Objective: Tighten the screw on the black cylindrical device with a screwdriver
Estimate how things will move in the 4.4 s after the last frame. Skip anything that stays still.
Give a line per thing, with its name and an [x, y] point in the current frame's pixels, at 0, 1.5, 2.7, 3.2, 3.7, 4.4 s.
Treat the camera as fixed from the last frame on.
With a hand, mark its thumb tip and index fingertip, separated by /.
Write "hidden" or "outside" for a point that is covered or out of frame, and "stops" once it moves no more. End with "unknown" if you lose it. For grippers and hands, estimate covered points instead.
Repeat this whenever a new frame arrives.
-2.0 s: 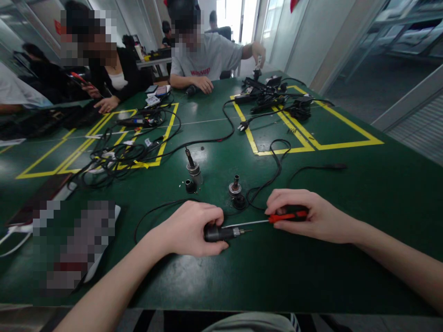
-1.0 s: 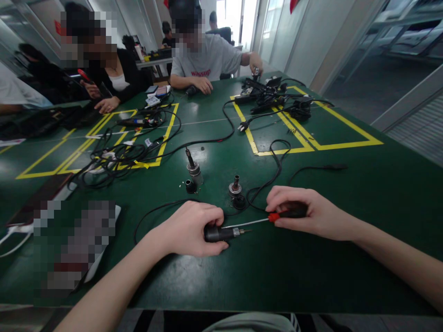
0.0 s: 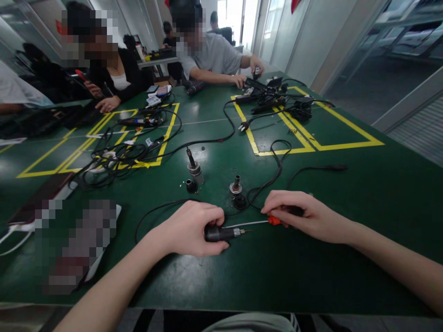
right hand: [267, 213]/[261, 219] [273, 221]/[270, 218] [267, 214]/[264, 218] [265, 213]/[263, 214] [267, 217]/[263, 216] [269, 226]/[259, 220]

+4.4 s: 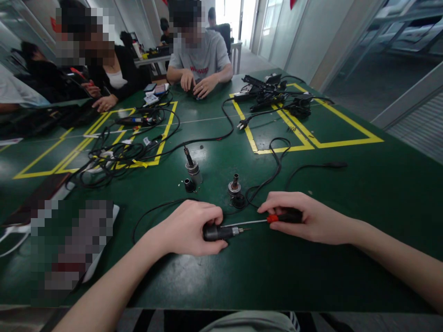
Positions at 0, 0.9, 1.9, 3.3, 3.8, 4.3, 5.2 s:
right hand: [268, 225]/[259, 218] [265, 216]/[257, 223] [268, 222]/[258, 221] [271, 222]/[266, 219] [268, 217]/[258, 212] [267, 215]/[257, 217] [269, 224]/[258, 218]

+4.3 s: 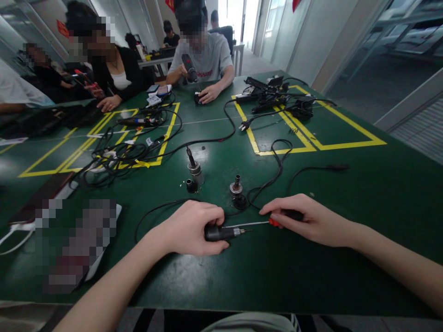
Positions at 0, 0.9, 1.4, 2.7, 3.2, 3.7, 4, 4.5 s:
right hand: [268, 216]/[258, 218] [270, 225]/[259, 219] [271, 228]/[258, 221] [271, 220]/[262, 220] [269, 222]/[260, 216] [270, 224]/[260, 218] [270, 219]/[258, 218] [269, 215]/[256, 217]

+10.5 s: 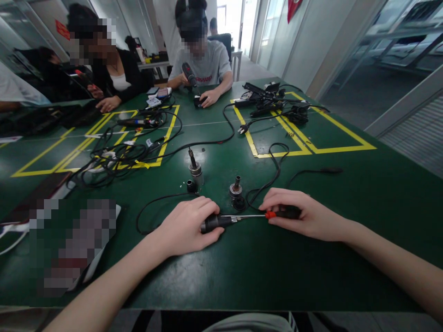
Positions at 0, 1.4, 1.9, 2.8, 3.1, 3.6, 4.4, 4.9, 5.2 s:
right hand: [267, 219]/[259, 215] [271, 207]/[262, 211] [269, 211]/[266, 206] [266, 205]/[259, 210] [266, 209]/[258, 210] [266, 206]/[260, 214] [265, 217]/[257, 211] [265, 218]/[257, 215] [265, 214]/[259, 216]

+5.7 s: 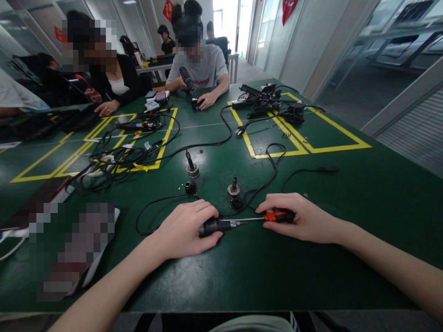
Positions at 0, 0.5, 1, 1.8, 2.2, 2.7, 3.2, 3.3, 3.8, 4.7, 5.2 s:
right hand: [263, 223]/[257, 219] [267, 218]/[257, 218] [263, 214]/[258, 221] [265, 218]/[259, 217] [263, 210]/[257, 215] [263, 211]/[255, 215] [262, 216]/[253, 214] [262, 213]/[253, 215] [262, 214]/[255, 216] stops

